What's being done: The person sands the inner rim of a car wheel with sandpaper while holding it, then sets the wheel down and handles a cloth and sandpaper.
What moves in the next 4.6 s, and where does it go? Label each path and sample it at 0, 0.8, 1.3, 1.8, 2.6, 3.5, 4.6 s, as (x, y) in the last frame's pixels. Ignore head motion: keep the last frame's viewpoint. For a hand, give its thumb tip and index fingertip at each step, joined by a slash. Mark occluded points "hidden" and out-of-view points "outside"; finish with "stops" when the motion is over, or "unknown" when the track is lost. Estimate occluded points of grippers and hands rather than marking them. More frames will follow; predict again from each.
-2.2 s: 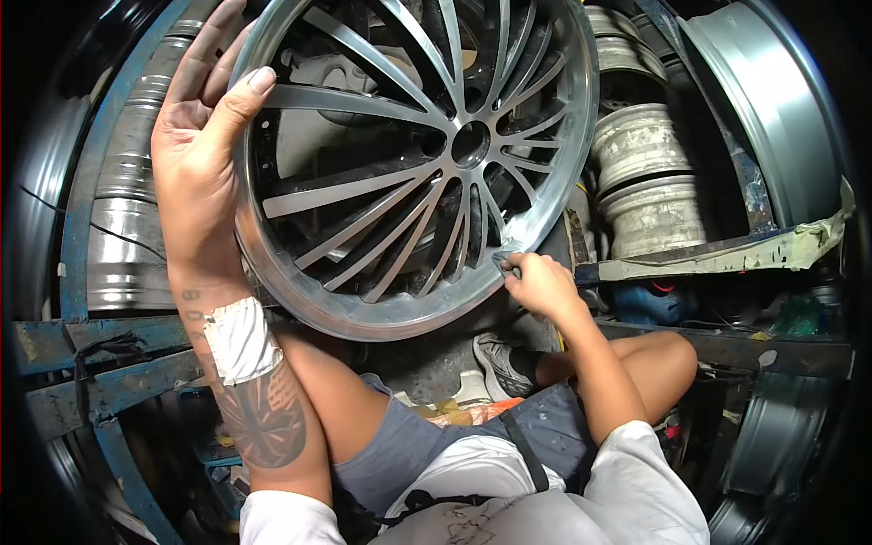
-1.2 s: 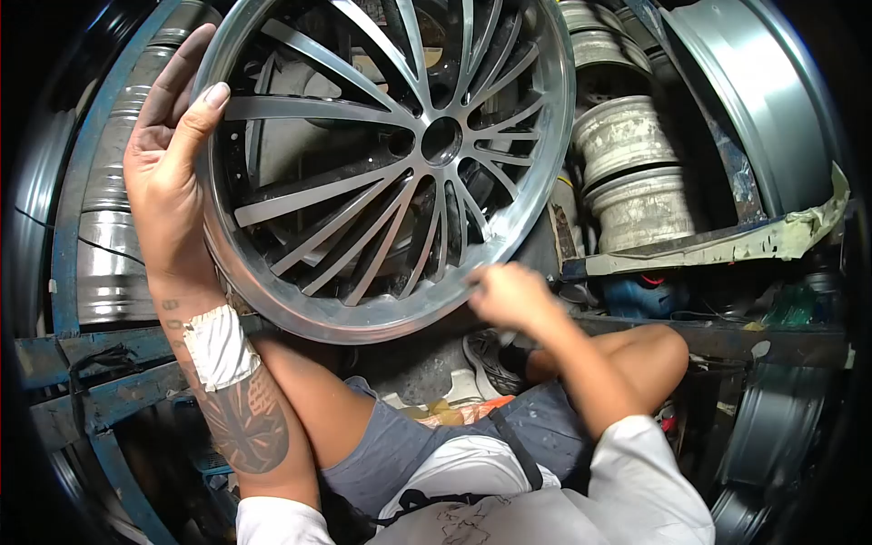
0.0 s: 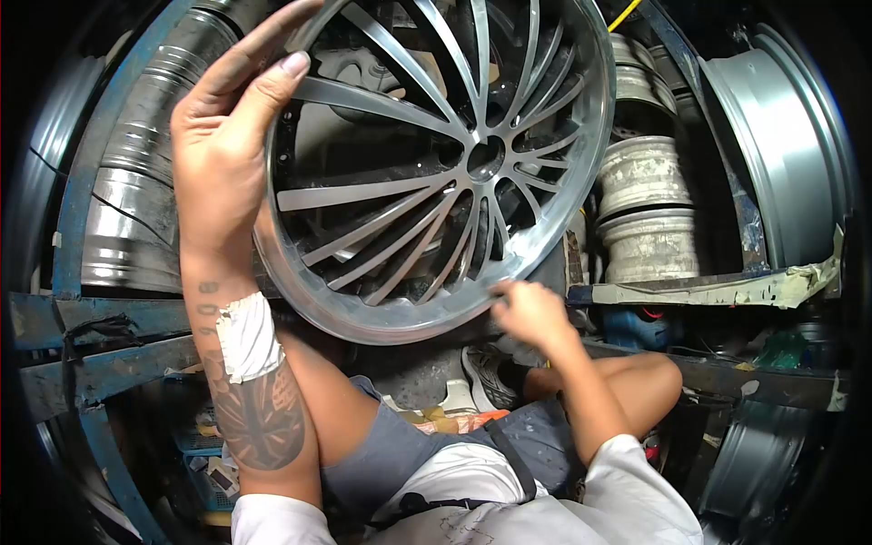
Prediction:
silver multi-spoke car wheel: (478, 158) (480, 153) (477, 154) (481, 154) (481, 156) (510, 168) (493, 163)
folded grey sandpaper: (497, 296) (493, 294) (484, 298) (498, 285) (507, 268) (515, 266) (486, 297)
left hand: (291, 56)/(299, 7) (283, 52)/(290, 7) (276, 52)/(285, 9) (286, 53)/(293, 8) (285, 55)/(292, 8) (302, 62)/(296, 17) (311, 59)/(293, 10)
right hand: (498, 309)/(496, 293) (489, 310)/(486, 297) (485, 322)/(482, 307) (497, 311)/(496, 297) (511, 277)/(509, 269) (524, 282)/(517, 274) (496, 313)/(492, 301)

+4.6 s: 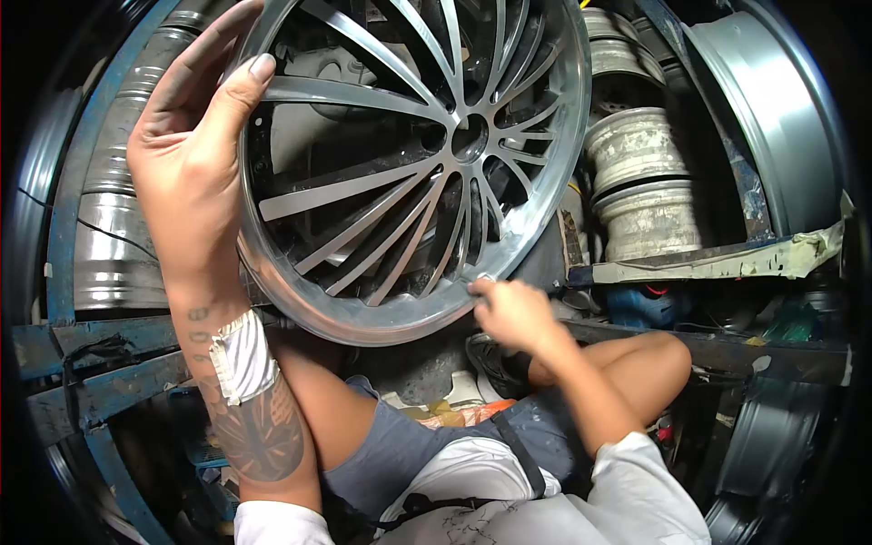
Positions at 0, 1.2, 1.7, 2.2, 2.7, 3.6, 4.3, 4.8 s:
silver multi-spoke car wheel: (461, 139) (489, 126) (496, 137) (477, 148) (432, 164) (470, 161) (475, 163) (466, 168)
folded grey sandpaper: (480, 285) (489, 258) (483, 271) (477, 278) (477, 278) (471, 283) (472, 293) (464, 288)
left hand: (256, 57)/(237, 13) (244, 71)/(231, 14) (256, 36)/outside (224, 71)/(214, 39) (146, 144)/(156, 107) (187, 108)/(180, 49) (192, 105)/(164, 40) (196, 114)/(167, 49)
right hand: (491, 301)/(487, 288) (501, 275)/(498, 271) (488, 300)/(484, 292) (490, 295)/(485, 288) (476, 302)/(476, 297) (470, 308)/(469, 305) (468, 320)/(467, 309) (473, 305)/(473, 299)

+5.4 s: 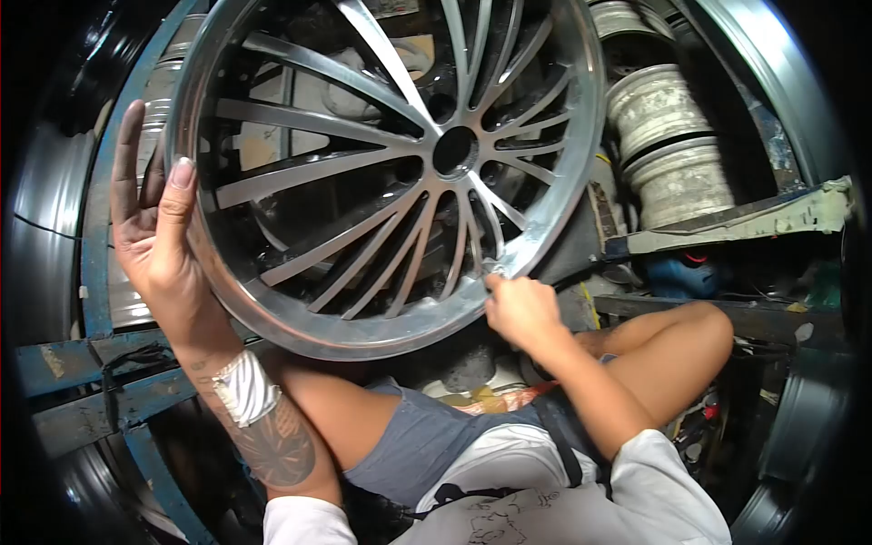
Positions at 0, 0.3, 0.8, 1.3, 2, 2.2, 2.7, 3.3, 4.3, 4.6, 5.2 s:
silver multi-spoke car wheel: (447, 151) (448, 153) (457, 153) (449, 147) (442, 144) (441, 145) (437, 149) (447, 144) (490, 131) (489, 126) (438, 141)
folded grey sandpaper: (490, 275) (509, 269) (501, 268) (501, 266) (502, 281) (516, 273) (539, 239) (519, 245) (598, 317) (623, 267) (615, 289)
left hand: (180, 158)/(148, 111) (178, 160)/(152, 112) (172, 166)/(150, 116) (196, 142)/(172, 88) (186, 144)/(160, 102) (187, 153)/(159, 109) (176, 161)/(152, 114) (191, 119)/(173, 79) (220, 87)/(210, 29) (234, 84)/(219, 30) (194, 119)/(188, 63)
right hand: (494, 299)/(495, 288) (514, 288)/(514, 278) (506, 287)/(507, 279) (499, 295)/(504, 285) (506, 306)/(504, 296) (518, 296)/(513, 281) (547, 252)/(539, 240) (530, 266)/(527, 257) (616, 345)/(590, 311) (630, 284)/(618, 252) (602, 250)/(572, 245)

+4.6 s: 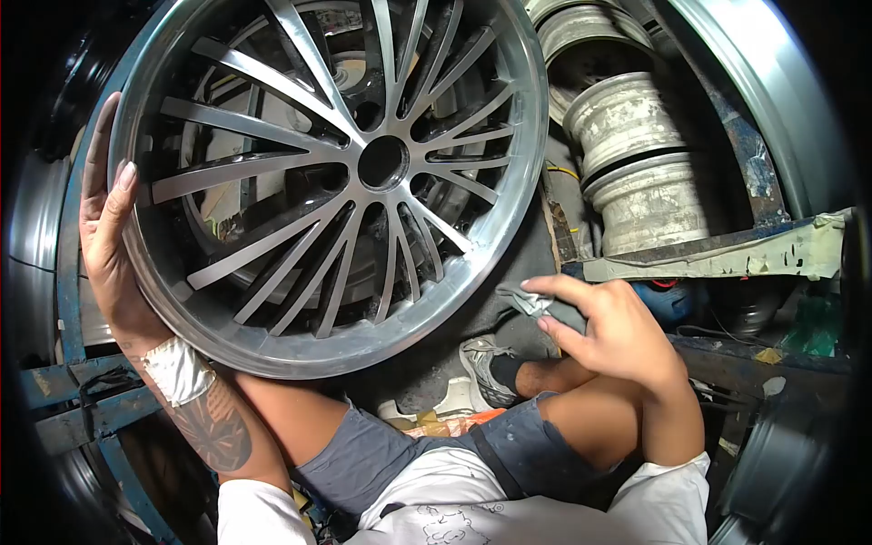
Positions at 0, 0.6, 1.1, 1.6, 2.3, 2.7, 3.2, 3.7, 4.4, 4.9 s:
silver multi-spoke car wheel: (375, 162) (298, 190) (294, 191) (278, 192) (262, 196) (280, 192) (297, 195) (291, 200) (293, 195) (296, 194)
folded grey sandpaper: (542, 308) (520, 335) (472, 305) (435, 296) (440, 281) (439, 290) (439, 296) (431, 305) (447, 307) (472, 271)
left hand: (132, 161)/(130, 102) (116, 183)/(116, 127) (122, 189)/(120, 139) (124, 194)/(115, 144) (120, 202)/(111, 152) stops
right hand: (549, 326)/(538, 291) (504, 293)/(478, 283) (465, 314)/(462, 291) (437, 307)/(438, 283) (436, 294)/(442, 274) (436, 304)/(440, 281) (434, 310)/(442, 288) (434, 323)/(439, 299) (442, 326)/(445, 299) (470, 289)/(473, 266)

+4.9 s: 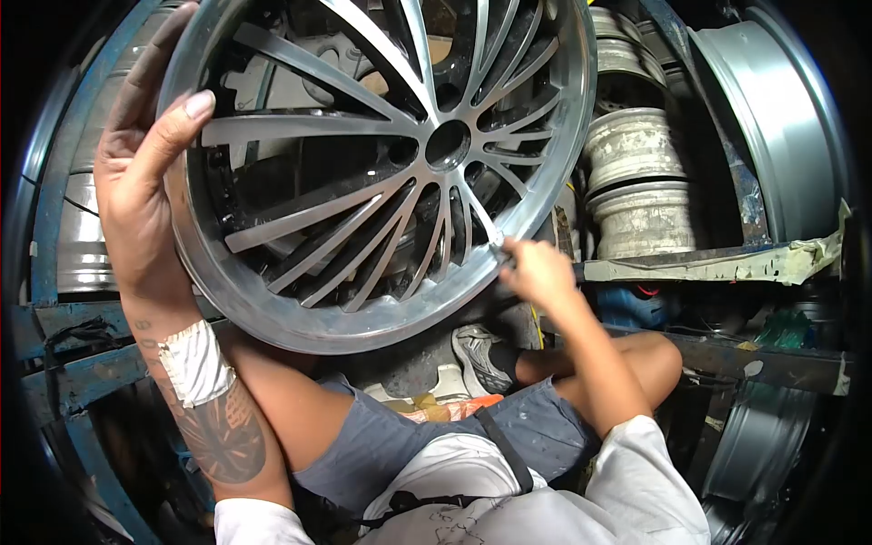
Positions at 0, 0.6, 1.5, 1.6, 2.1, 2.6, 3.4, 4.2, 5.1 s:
silver multi-spoke car wheel: (440, 144) (443, 145) (460, 148) (461, 147) (463, 147) (469, 143) (469, 142) (461, 155) (465, 153)
folded grey sandpaper: (504, 258) (489, 261) (485, 260) (492, 256) (481, 261) (482, 274) (466, 281) (451, 285) (453, 284)
left hand: (189, 93)/(184, 27) (191, 92)/(193, 19) (187, 95)/(189, 27) (190, 96)/(191, 26) (192, 92)/(195, 21) (196, 88)/(193, 24) (206, 89)/(200, 25) (209, 100)/(193, 27) (210, 90)/(201, 21)
right hand: (503, 275)/(503, 253) (494, 275)/(488, 254) (499, 270)/(495, 266) (505, 265)/(500, 262) (494, 278)/(488, 264) (490, 296)/(486, 279) (475, 293)/(470, 276) (454, 301)/(458, 284) (463, 308)/(460, 286)

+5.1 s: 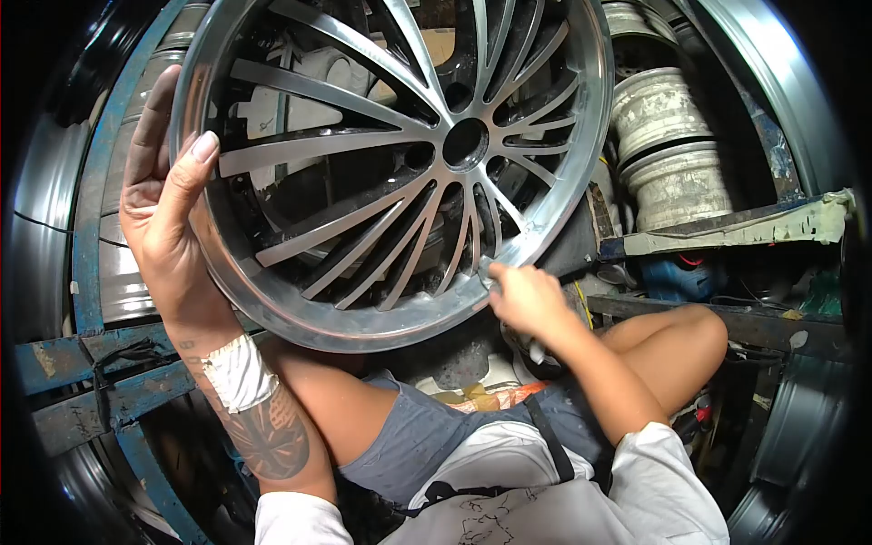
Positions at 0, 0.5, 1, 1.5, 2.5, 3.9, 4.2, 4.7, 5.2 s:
silver multi-spoke car wheel: (456, 144) (451, 144) (452, 146) (439, 144) (429, 148) (438, 152) (427, 163) (511, 159) (520, 159)
folded grey sandpaper: (488, 272) (510, 271) (513, 275) (513, 272) (531, 259) (622, 120) (618, 139) (674, 141) (692, 135)
left hand: (204, 136)/(184, 77) (198, 134)/(188, 77) (200, 141)/(186, 81) (197, 137)/(171, 83) (196, 131)/(172, 84) (165, 155)/(158, 134) (158, 152)/(153, 152) (221, 112)/(225, 105) (238, 63)/(240, 78)
right hand: (500, 296)/(495, 274) (514, 287)/(511, 265) (517, 285)/(517, 268) (520, 288)/(517, 269) (541, 271)/(528, 257) (630, 86)/(632, 79) (626, 92)/(626, 89) (680, 102)/(694, 105) (712, 87)/(712, 80)

